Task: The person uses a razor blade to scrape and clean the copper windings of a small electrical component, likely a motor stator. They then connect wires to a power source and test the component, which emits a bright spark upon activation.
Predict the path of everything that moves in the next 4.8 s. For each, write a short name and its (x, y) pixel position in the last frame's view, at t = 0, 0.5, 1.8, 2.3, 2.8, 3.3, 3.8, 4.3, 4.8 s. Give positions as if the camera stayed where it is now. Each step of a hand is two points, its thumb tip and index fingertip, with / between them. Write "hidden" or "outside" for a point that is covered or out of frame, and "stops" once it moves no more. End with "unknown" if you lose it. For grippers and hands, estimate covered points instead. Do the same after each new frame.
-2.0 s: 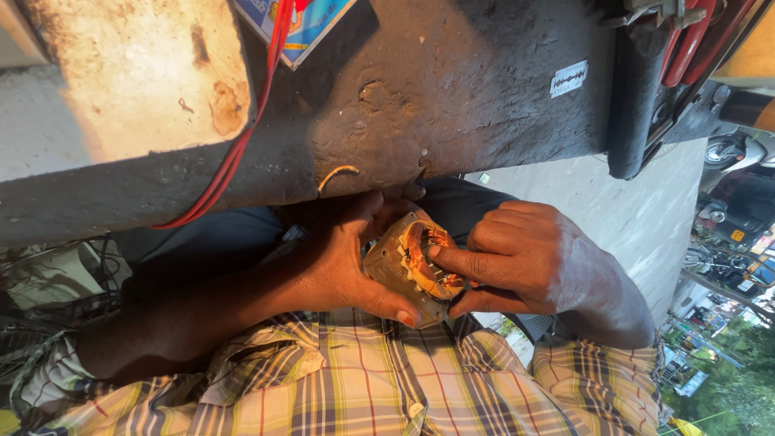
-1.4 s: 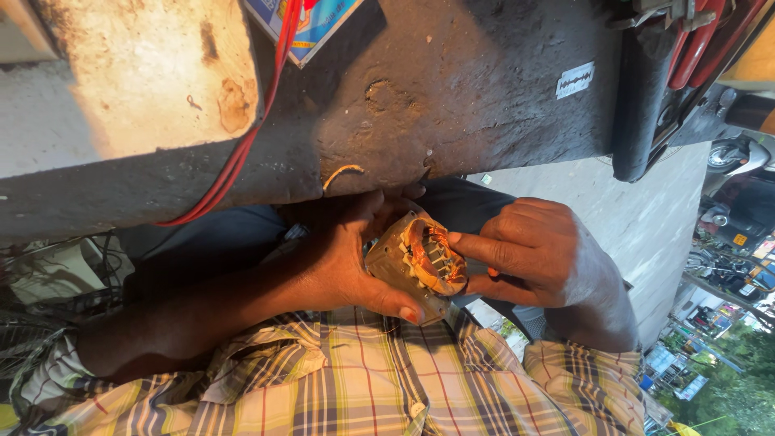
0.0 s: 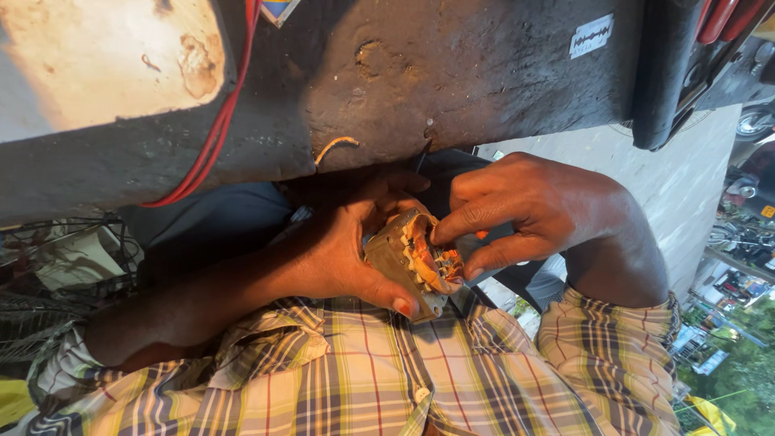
motor stator with copper windings: (415, 263) (415, 263) (426, 255) (422, 247) stops
small orange-handled screwdriver: (481, 234) (489, 228) (556, 305) (523, 287) (502, 288) (500, 282) stops
right hand: (476, 277)/(440, 241) (477, 279)/(456, 242) (525, 300)/(587, 282) (492, 279)/(538, 264) (467, 274)/(514, 271) (467, 271)/(510, 267) (469, 272)/(515, 265) stops

